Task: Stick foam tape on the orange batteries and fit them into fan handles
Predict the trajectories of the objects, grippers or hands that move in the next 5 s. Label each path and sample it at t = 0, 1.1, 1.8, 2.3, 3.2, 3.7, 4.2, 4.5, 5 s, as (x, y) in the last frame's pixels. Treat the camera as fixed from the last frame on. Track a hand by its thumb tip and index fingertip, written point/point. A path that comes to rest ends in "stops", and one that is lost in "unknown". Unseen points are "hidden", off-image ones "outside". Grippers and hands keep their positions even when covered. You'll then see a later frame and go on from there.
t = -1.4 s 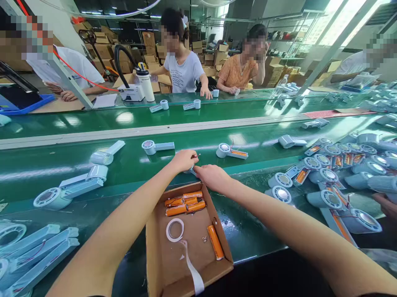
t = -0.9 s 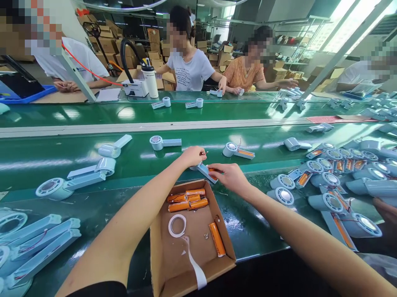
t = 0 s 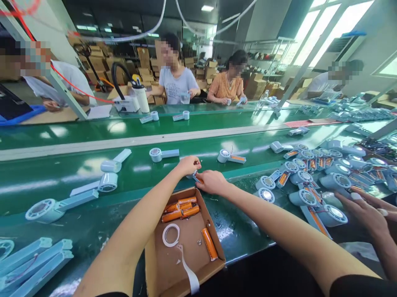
small white foam tape roll: (171, 235) (161, 258) (113, 294) (146, 258) (195, 253) (203, 237) (180, 215) (180, 224) (180, 224)
light blue fan housing: (195, 175) (259, 144) stops
light blue fan housing: (163, 154) (163, 154) (163, 154) (163, 154) (163, 154) (163, 154) (163, 154) (163, 154) (210, 145)
orange battery: hidden hidden hidden (171, 219) (208, 241) (221, 222) (291, 168) (298, 196) (307, 182)
left hand: (201, 166)/(197, 166) (149, 291)/(168, 260) outside (131, 289)/(150, 267) (191, 268)/(197, 258) (206, 254)/(211, 242) (192, 224)/(193, 220) (185, 174)/(184, 178) (205, 154)/(204, 152)
right hand: (196, 181)/(196, 179) outside unknown

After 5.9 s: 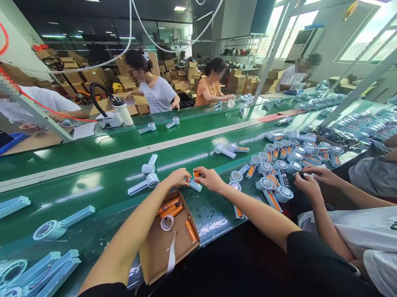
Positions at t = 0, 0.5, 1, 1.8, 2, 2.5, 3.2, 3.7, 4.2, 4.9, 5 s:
small white foam tape roll: (167, 222) (167, 222) (167, 222) (166, 222) (159, 233) (140, 260) (161, 267) (170, 263) (128, 255) (154, 253) (156, 251)
light blue fan housing: (192, 184) (188, 183) (186, 183) (186, 171) stops
left hand: (189, 187)/(187, 184) (191, 181)/(189, 179) (191, 176)/(189, 173) (169, 227)/(168, 228) (160, 243)/(162, 241) (136, 273)/(146, 266) (162, 275)/(169, 275) (168, 273)/(178, 268) (129, 266)/(139, 258) (150, 262)/(161, 258) (151, 262)/(163, 257)
right hand: (193, 180)/(191, 172) (195, 192)/(190, 187) (189, 193)/(189, 185) (180, 194)/(180, 193) (165, 270)/(177, 274) (168, 266)/(175, 257) (170, 253)/(175, 265) (169, 248)/(181, 258) (172, 244)/(172, 241) (177, 214)/(172, 204) (179, 214)/(175, 202)

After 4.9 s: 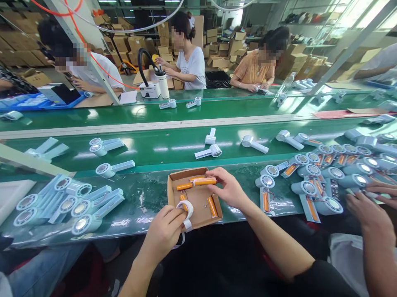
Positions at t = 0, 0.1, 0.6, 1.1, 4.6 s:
small white foam tape roll: (184, 210) (187, 210) (195, 216) (195, 216) hidden
light blue fan housing: (211, 137) (211, 137) (211, 137) (211, 137) (226, 129)
orange battery: (205, 181) (208, 182) (206, 200) (207, 201) (292, 235)
left hand: (180, 216)/(189, 216) (182, 216)/(191, 216) (194, 221)/(198, 219) (201, 220)/(200, 219) (230, 136)/(228, 129)
right hand: (208, 186)/(204, 176) (211, 186)/(209, 175) (203, 205)/(194, 198) (206, 199)/(205, 187) (299, 230)/(294, 215)

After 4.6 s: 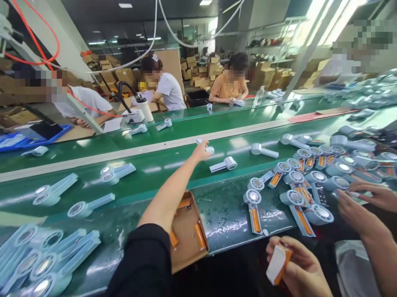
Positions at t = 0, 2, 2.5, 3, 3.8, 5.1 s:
light blue fan housing: (207, 148) (104, 240) stops
light blue fan housing: (225, 164) (194, 179) (194, 176) (202, 170) (209, 172) (213, 170)
orange battery: (280, 265) hidden (236, 198) (208, 164) (214, 167) hidden
left hand: (212, 154)/(209, 147) (195, 180)/(196, 175) (194, 177)/(195, 174) (202, 172)/(201, 168) (206, 173)/(204, 169) (215, 164)/(212, 162)

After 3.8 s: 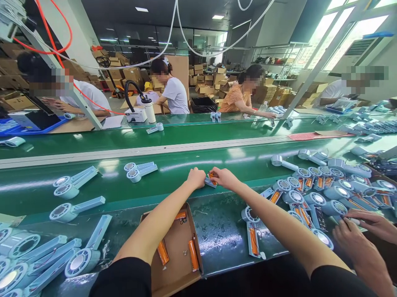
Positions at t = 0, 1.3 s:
left hand: (204, 183)/(203, 178) (215, 174)/(211, 171)

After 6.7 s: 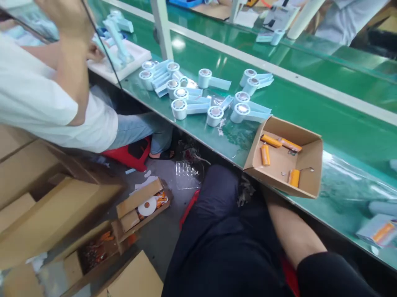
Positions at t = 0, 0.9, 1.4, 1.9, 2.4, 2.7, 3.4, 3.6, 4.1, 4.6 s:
large white foam tape roll: hidden (230, 220) (243, 211) (246, 210) (249, 211) (250, 212) (250, 214) (252, 217) (232, 209) (270, 220)

